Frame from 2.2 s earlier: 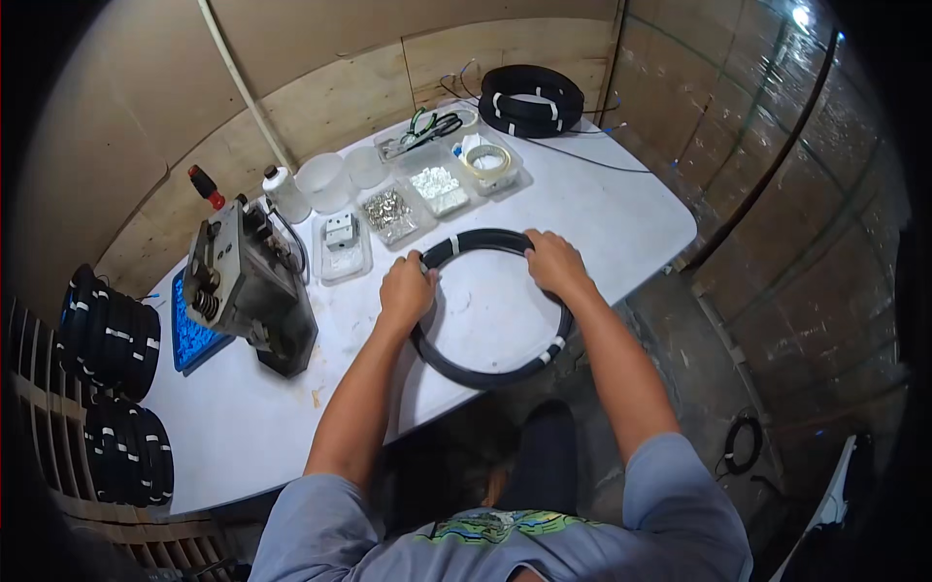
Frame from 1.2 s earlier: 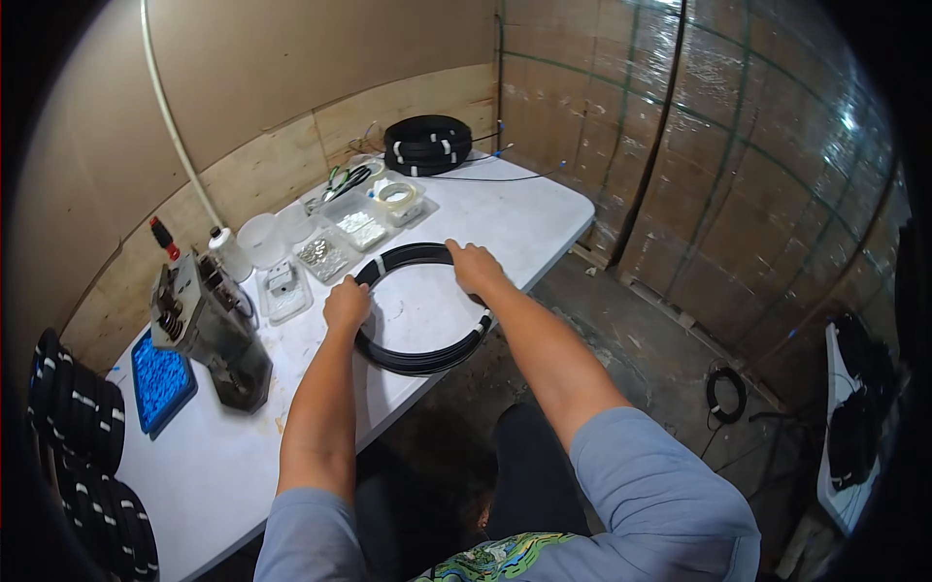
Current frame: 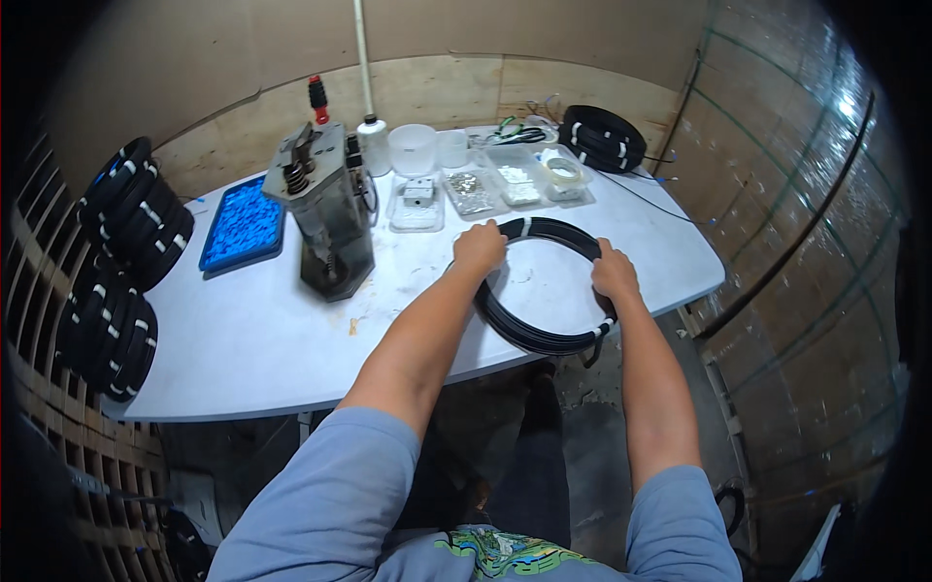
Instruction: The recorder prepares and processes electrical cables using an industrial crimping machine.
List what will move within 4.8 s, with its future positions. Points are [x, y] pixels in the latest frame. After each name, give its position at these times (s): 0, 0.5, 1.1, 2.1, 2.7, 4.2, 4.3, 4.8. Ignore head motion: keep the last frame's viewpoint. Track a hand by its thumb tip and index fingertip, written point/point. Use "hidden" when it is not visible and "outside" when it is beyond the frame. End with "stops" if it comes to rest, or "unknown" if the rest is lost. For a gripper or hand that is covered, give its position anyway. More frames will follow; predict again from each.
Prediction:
black cable coil with white tape and blue connector: [545, 285] [544, 286] [533, 285] [541, 288] [552, 293] [527, 292] stops
left hand: [502, 240]/[488, 234] [501, 241]/[488, 231] [492, 236]/[484, 221] [497, 238]/[490, 224] [505, 245]/[501, 239] [331, 283]/[331, 277] [328, 279]/[329, 274] [322, 276]/[323, 272]
right hand: [601, 265]/[600, 244] [595, 263]/[599, 246] [592, 260]/[592, 250] [589, 250]/[596, 250] [516, 224]/[521, 224] [371, 275]/[366, 271] [364, 279]/[360, 271] [371, 270]/[358, 259]

